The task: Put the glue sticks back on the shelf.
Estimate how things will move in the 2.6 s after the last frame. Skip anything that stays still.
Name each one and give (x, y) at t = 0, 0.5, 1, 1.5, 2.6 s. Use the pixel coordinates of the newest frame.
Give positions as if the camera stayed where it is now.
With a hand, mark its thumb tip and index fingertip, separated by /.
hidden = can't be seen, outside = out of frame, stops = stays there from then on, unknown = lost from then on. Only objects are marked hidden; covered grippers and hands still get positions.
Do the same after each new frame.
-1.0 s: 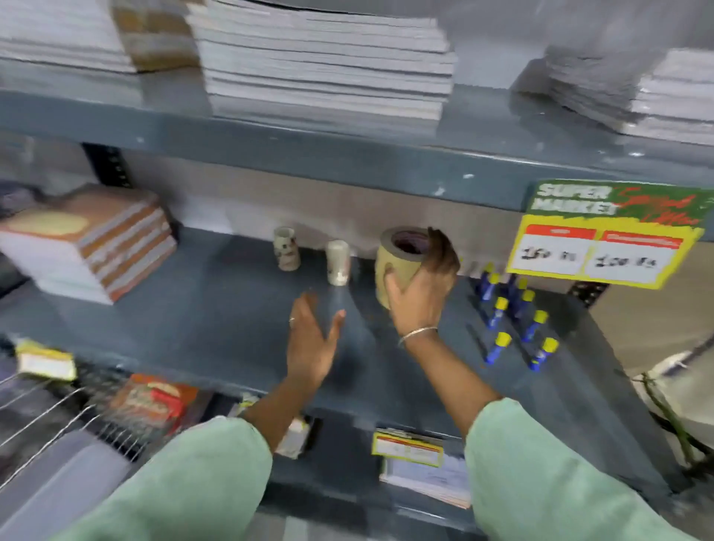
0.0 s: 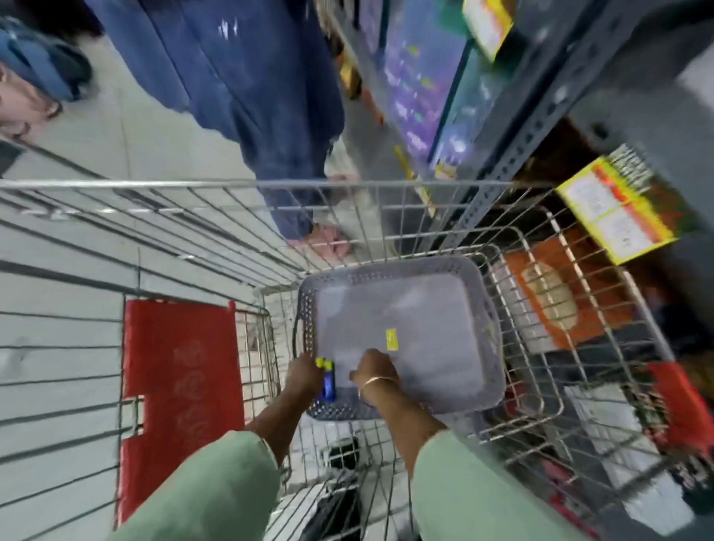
blue glue stick with yellow cap: (320, 374) (328, 375) (375, 326) outside hidden
blue glue stick with yellow cap: (329, 380) (336, 370) (433, 310) hidden hidden
left hand: (321, 366)/(315, 369) (325, 362)/(320, 363) (395, 325)/(384, 327) outside unknown
right hand: (353, 374)/(361, 364) (344, 365)/(345, 365) (436, 314)/(450, 309) unknown

